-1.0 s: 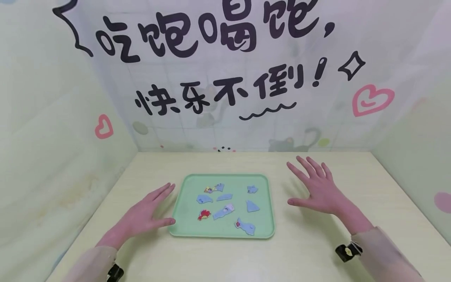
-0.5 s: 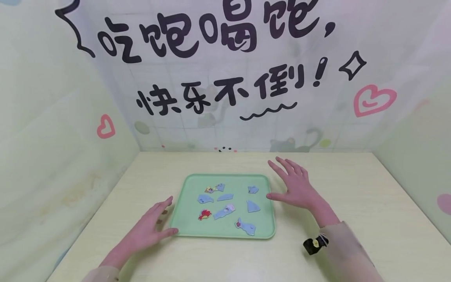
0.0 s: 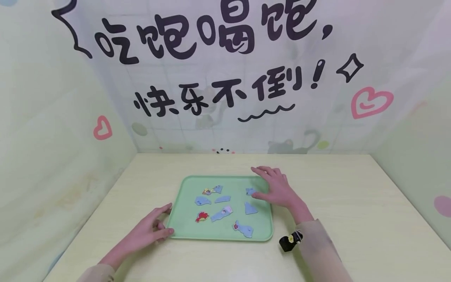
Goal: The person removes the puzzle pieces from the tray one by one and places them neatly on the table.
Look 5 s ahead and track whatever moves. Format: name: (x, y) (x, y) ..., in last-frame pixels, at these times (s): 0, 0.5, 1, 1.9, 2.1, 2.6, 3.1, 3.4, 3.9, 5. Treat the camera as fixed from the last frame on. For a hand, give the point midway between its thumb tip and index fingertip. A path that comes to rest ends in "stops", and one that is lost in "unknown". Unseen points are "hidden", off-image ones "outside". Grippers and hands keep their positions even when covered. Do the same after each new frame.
small jagged blue puzzle piece: (250, 191) (250, 191) (251, 194) (250, 193) (253, 189) (265, 181) (274, 179) (276, 180) (277, 180) (278, 183)
right hand: (244, 181) (243, 189) (242, 194) (241, 192) (244, 189) (257, 180) (265, 178) (267, 179) (267, 180) (268, 183)

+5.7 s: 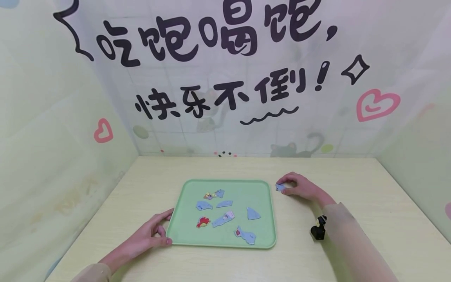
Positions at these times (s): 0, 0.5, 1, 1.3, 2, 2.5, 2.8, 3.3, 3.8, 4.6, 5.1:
triangular blue puzzle piece: (253, 214) (253, 214) (253, 214) (253, 214) (252, 215) (251, 217) (250, 217) (251, 217) (253, 214) (257, 208) (263, 200)
right hand: (271, 187) (271, 187) (256, 190) (244, 204) (241, 214) (239, 216) (239, 217) (240, 216) (241, 214) (245, 208) (252, 199)

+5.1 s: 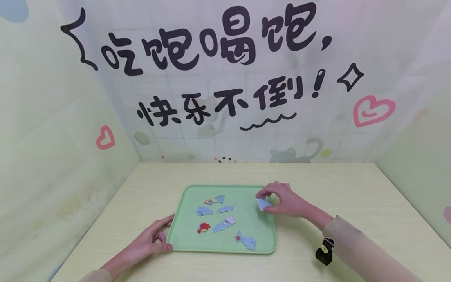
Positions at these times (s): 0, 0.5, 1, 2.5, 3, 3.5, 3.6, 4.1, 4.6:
triangular blue puzzle piece: (264, 204) (273, 194) (281, 188) (301, 189) stops
right hand: (253, 203) (262, 193) (270, 187) (291, 188) (291, 190) stops

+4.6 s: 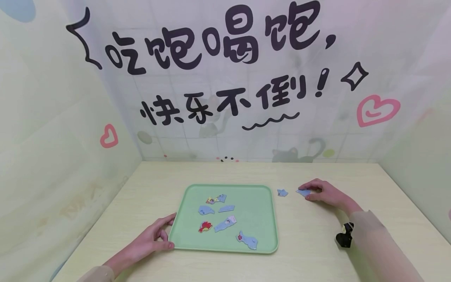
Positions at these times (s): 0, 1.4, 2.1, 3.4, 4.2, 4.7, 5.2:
long blue puzzle piece with red spot: (248, 240) (248, 240) (248, 240) (247, 237) (249, 236) (253, 228) (260, 218)
right hand: (294, 192) (266, 193) (244, 217) (242, 235) (245, 236) (249, 228) (255, 217)

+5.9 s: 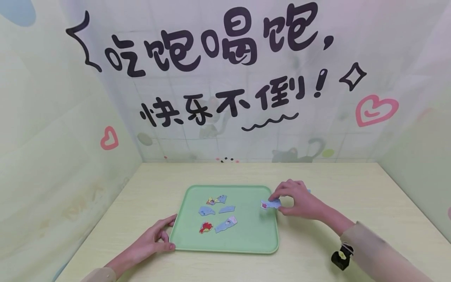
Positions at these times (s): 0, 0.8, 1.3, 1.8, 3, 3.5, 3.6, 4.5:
long blue puzzle piece with red spot: (271, 204) (287, 190) (301, 186) (312, 184) (323, 187) (325, 191) (326, 191) (329, 193)
right hand: (266, 205) (283, 190) (295, 186) (307, 184) (318, 186) (320, 189) (320, 190) (322, 192)

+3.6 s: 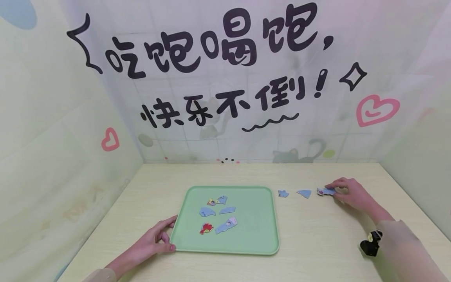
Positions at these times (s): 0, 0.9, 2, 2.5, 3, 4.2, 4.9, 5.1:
right hand: (321, 190) (323, 193) (323, 193) (323, 193) (322, 192) (299, 176) (252, 181) (240, 186)

